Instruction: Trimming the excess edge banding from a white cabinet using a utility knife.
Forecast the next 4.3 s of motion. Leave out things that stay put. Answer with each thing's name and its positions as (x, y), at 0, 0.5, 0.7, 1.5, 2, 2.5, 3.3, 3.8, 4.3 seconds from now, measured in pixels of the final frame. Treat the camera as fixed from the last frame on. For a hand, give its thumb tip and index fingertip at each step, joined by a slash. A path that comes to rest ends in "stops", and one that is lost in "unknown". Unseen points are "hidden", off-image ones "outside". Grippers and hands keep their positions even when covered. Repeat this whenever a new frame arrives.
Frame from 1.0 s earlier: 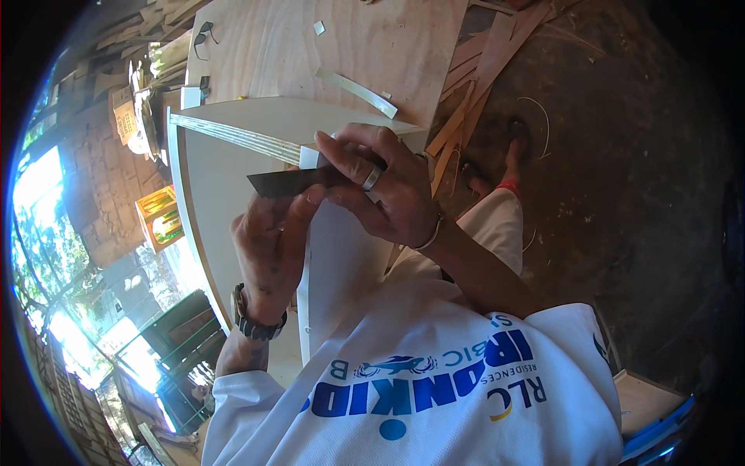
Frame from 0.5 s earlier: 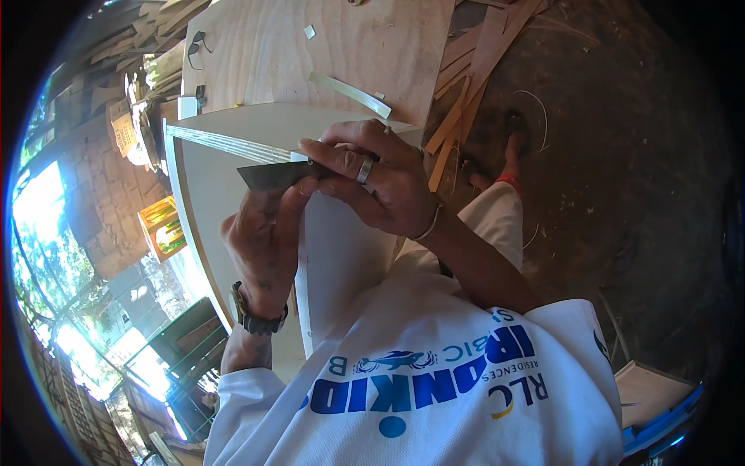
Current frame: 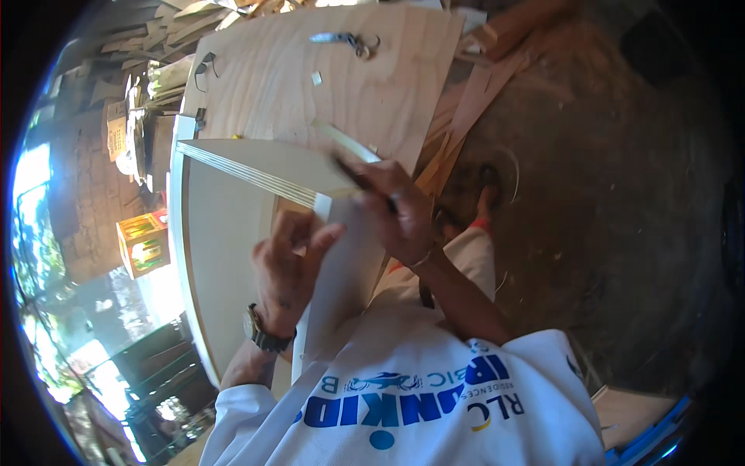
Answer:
utility knife with orange and black handle: (362, 183) (394, 103) (380, 101) (401, 98) (401, 98) hidden hidden hidden hidden
left hand: (336, 225)/(311, 222) (377, 186)/(353, 208) (383, 194)/(366, 212) (354, 279)/(336, 284) (313, 336)/(304, 338) (304, 376)/(303, 380) (498, 380)/(505, 375) (432, 440)/(438, 439) (399, 429)/(402, 428)
right hand: (361, 190)/(358, 159) (392, 107)/(400, 101) (377, 105)/(382, 97) (381, 85)/(380, 72) (360, 40)/(356, 28) (232, 265)/(203, 237) (355, 460)/(350, 460) (309, 434)/(309, 429) (248, 372)/(251, 367)

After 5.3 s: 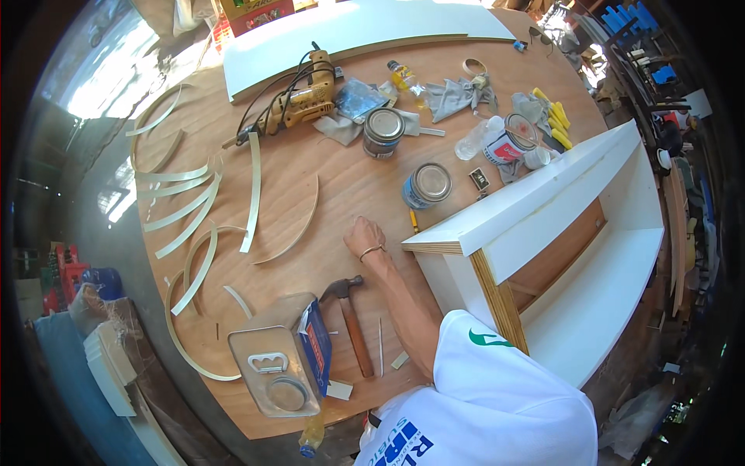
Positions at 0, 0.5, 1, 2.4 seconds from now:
left hand: (346, 399)/(347, 402) (340, 399)/(341, 402) (334, 399)/(336, 403) (355, 440)/(357, 447)
right hand: (348, 234)/(356, 229) (363, 73)/(377, 69) (388, 82)/(397, 85) (671, 231)/(672, 227)

